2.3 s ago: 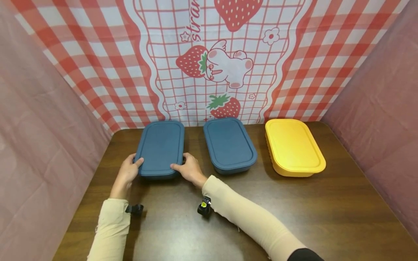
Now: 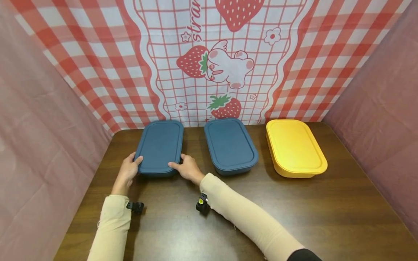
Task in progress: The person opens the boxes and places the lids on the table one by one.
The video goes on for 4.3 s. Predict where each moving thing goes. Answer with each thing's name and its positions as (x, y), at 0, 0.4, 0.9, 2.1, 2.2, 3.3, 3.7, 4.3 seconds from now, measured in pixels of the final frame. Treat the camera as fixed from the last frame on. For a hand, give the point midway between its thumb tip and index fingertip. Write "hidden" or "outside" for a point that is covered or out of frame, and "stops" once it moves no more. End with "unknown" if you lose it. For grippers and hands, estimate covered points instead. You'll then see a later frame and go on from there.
left hand: (145, 153) (144, 154) (144, 154) (156, 155) (157, 155) (166, 169) stops

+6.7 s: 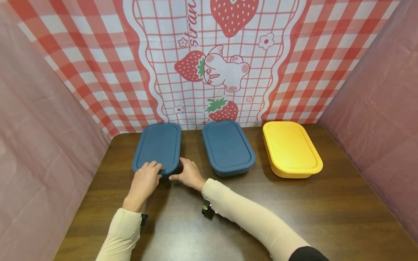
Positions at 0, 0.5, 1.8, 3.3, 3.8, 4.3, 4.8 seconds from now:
blue plastic lid: (158, 149) (158, 149) (157, 146) (153, 140) (151, 138) (148, 135) (144, 134)
left hand: (166, 172) (166, 172) (164, 166) (158, 161) (152, 160) (147, 158) (142, 157)

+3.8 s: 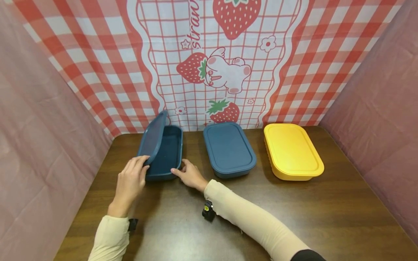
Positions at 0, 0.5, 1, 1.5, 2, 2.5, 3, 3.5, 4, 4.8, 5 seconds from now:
blue plastic lid: (152, 138) (150, 136) (146, 135) (141, 136) (137, 138) (134, 138) (131, 138) (131, 140) (133, 144) stops
left hand: (153, 160) (148, 159) (144, 158) (138, 158) (134, 157) (131, 157) (129, 157) (128, 158) (129, 161) stops

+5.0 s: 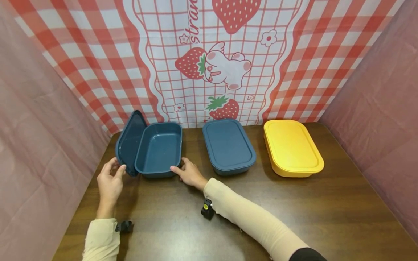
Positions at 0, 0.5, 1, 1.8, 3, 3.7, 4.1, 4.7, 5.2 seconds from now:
blue plastic lid: (131, 142) (130, 143) (129, 144) (127, 145) (122, 147) (120, 150) (121, 153) stops
left hand: (127, 161) (127, 161) (123, 161) (118, 160) (108, 164) (104, 169) (105, 173) (107, 177) (108, 177)

